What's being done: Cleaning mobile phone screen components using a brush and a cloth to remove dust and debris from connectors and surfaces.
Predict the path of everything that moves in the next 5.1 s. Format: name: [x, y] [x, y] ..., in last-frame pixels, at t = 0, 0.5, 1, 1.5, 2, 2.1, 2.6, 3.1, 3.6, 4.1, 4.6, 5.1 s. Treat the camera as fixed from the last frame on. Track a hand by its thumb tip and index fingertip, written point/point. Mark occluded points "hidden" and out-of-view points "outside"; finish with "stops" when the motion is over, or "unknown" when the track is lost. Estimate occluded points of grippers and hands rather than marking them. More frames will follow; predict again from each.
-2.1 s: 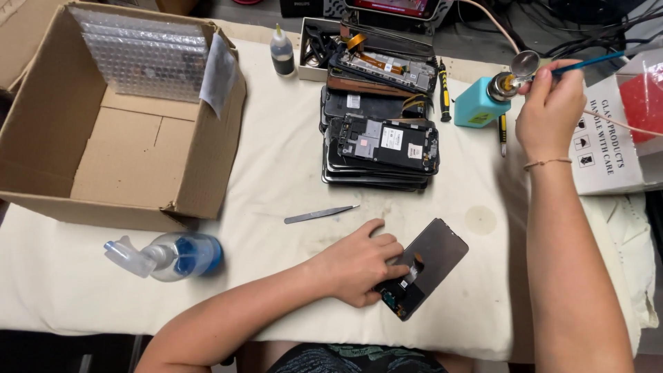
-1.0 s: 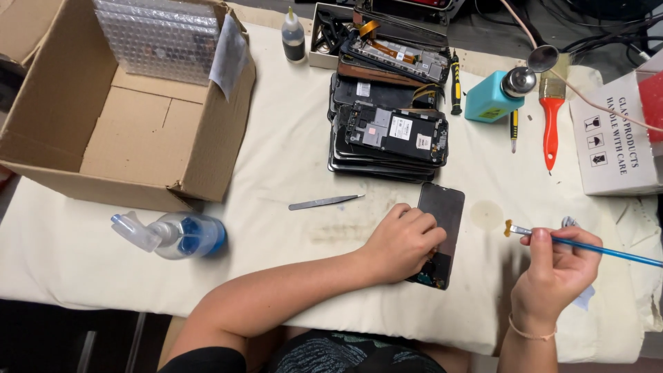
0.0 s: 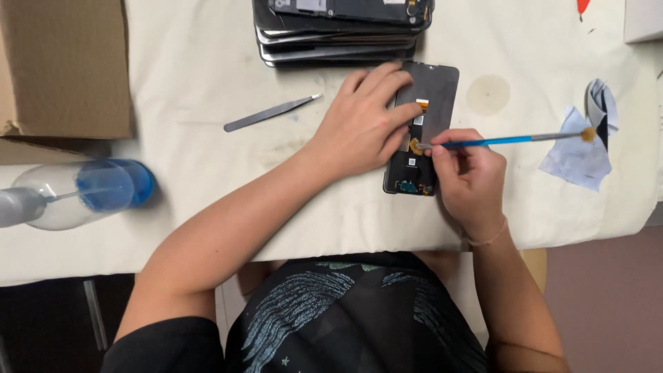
blue double-ended brush: [502, 141] [480, 132] [504, 97] [507, 108] [559, 66] [595, 109] stops
pale blue-white wiping cloth: [576, 155] [576, 155] [576, 155] [576, 155] [576, 155] [576, 155] [586, 163] [407, 157] [412, 170] [419, 146] [435, 122] [436, 102]
left hand: [404, 126]/[416, 110] [391, 118]/[420, 104] [388, 122]/[419, 104] [382, 121]/[415, 101] [386, 126]/[414, 114] [387, 126]/[415, 114] [385, 124]/[414, 114] [386, 127]/[416, 116] [387, 126]/[415, 115] [387, 126]/[414, 116] [376, 124]/[401, 120] [391, 163]/[407, 163]
right hand: [438, 146]/[435, 146] [433, 153]/[425, 156] [444, 112]/[436, 116] [440, 106]/[435, 106] [482, 112]/[496, 137] [519, 123]/[533, 136] [593, 148]/[605, 150] [411, 179]/[394, 165] [384, 209]/[392, 176] [379, 188]/[401, 147] [374, 171]/[412, 124] [421, 132]/[416, 99]

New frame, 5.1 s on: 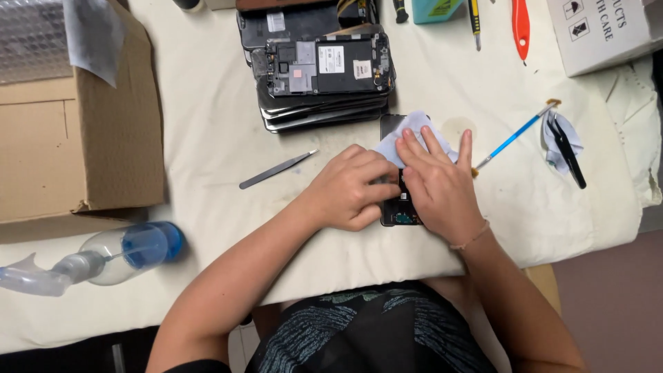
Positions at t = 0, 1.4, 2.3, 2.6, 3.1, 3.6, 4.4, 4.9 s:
pale blue-white wiping cloth: [412, 140] [419, 154] [423, 198] [426, 218] [406, 201] [408, 181] [428, 218] [421, 222]
left hand: [379, 195]/[393, 193] [405, 290]/[410, 248] [394, 263]/[408, 242] [401, 254]/[404, 233] [400, 249]/[393, 230] [400, 248]/[393, 229] [407, 226]/[401, 225] [407, 217]/[402, 213]
right hand: [403, 166]/[396, 140] [438, 191]/[407, 153] [434, 239]/[400, 201] [443, 248]/[409, 212] [422, 236]/[387, 195] [400, 187]/[397, 172] [444, 220]/[428, 196] [425, 219]/[421, 207]

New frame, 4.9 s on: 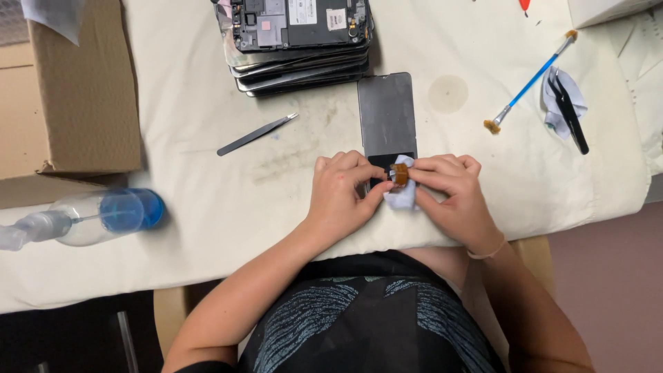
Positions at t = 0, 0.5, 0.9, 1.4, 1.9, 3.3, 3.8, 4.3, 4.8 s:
pale blue-white wiping cloth: [402, 186] [389, 180] [387, 187] [395, 192] [401, 205] [379, 117] [377, 119] [386, 119] [431, 141]
left hand: [388, 183]/[384, 178] [378, 197]/[378, 170] [360, 186]/[379, 167] stops
right hand: [410, 186]/[405, 173] [385, 187]/[386, 182] [383, 193]/[383, 186] [391, 199]/[387, 195] [393, 212]/[387, 204] [390, 114]/[377, 110] [385, 115]/[377, 111] [392, 108]/[387, 115] [422, 133]/[426, 140]

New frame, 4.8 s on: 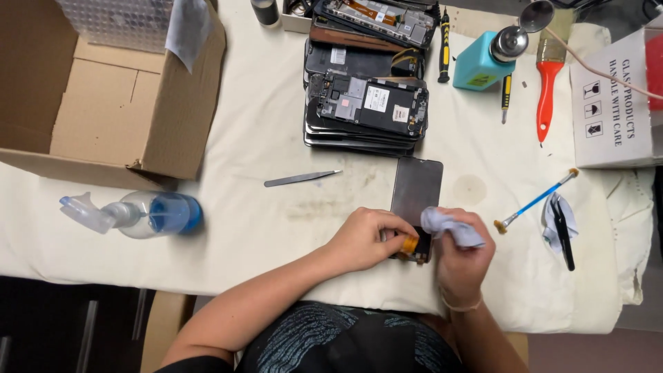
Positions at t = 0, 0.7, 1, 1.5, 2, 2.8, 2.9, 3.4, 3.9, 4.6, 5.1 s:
blue double-ended brush: [537, 199] [537, 199] [537, 199] [537, 199] [537, 199] [537, 199] [537, 199] [578, 191] outside [605, 113] [543, 145]
phone screen with orange flex cable: [415, 207] [411, 208] [412, 206] [411, 207] [412, 206] [411, 226] [403, 221] [400, 219] [396, 227] [405, 171] [408, 184]
pale blue-white wiping cloth: [450, 227] [397, 272] [407, 255] [412, 263] [421, 269] [469, 265] [486, 232] [460, 192] stops
left hand: [408, 239]/[415, 234] [411, 256]/[416, 249] [383, 280]/[393, 263] [386, 285]/[393, 262] [386, 284]/[396, 262] [371, 255]/[366, 255] [358, 240]/[356, 240] [358, 240]/[354, 220] [376, 254]/[351, 229] [384, 194]/[397, 166] [386, 198]/[406, 177]
right hand: [445, 219]/[446, 225] [403, 267]/[406, 236] [406, 262]/[414, 234] [405, 260]/[418, 245] [407, 265]/[432, 263] [470, 260]/[463, 254] [484, 233]/[493, 211] [552, 207]/[549, 220] [549, 28]/[547, 23] [537, 113]/[537, 112] [486, 144]/[482, 143]

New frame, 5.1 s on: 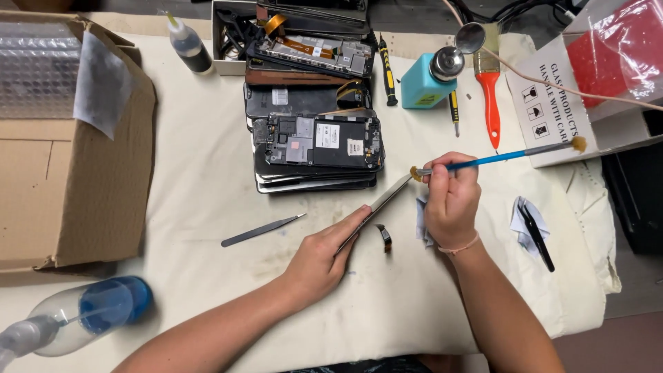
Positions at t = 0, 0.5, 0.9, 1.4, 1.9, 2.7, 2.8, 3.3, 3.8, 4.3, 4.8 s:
blue double-ended brush: [497, 157] [500, 164] [491, 173] [501, 179] [493, 181] [483, 190] [477, 200] [478, 194] [473, 200] [468, 205] [463, 210]
left hand: [352, 236]/[370, 210] [354, 237]/[371, 212] [352, 239]/[370, 214] [355, 241]/[373, 216] [353, 248]/[372, 216] [353, 249]/[371, 217] [353, 250]/[372, 215] [351, 252]/[374, 215] [356, 246]/[377, 216] [359, 244]/[377, 215] [362, 246]/[349, 190]
right hand: [442, 164]/[438, 164] [443, 171]/[438, 170] [440, 177]/[435, 175] [443, 179]/[438, 178] [443, 187]/[435, 185] [432, 196]/[426, 193] [427, 199]/[421, 197] [425, 197]/[422, 193] [420, 202]/[417, 199] [415, 203]/[410, 201] [412, 212]/[404, 210]

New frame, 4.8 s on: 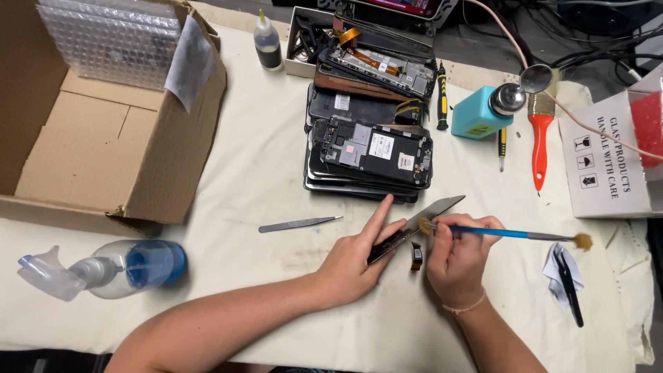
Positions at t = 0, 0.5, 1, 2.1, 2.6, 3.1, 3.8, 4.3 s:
blue double-ended brush: [503, 233] [490, 245] [480, 254] [480, 262] [471, 269] [457, 284] [453, 291] [443, 300]
left hand: [393, 251]/[390, 195] [395, 250]/[414, 224] [392, 247]/[410, 218] [391, 251]/[412, 222] [386, 254]/[412, 222] [380, 256]/[413, 223] [380, 257]/[413, 224] [386, 255]/[413, 223]
right hand: [448, 228]/[439, 225] [436, 237]/[429, 236] [430, 238]/[418, 238] [423, 246]/[415, 250] [416, 254]/[408, 257] [404, 261]/[397, 265] [404, 262]/[397, 266] [399, 267]/[392, 270]

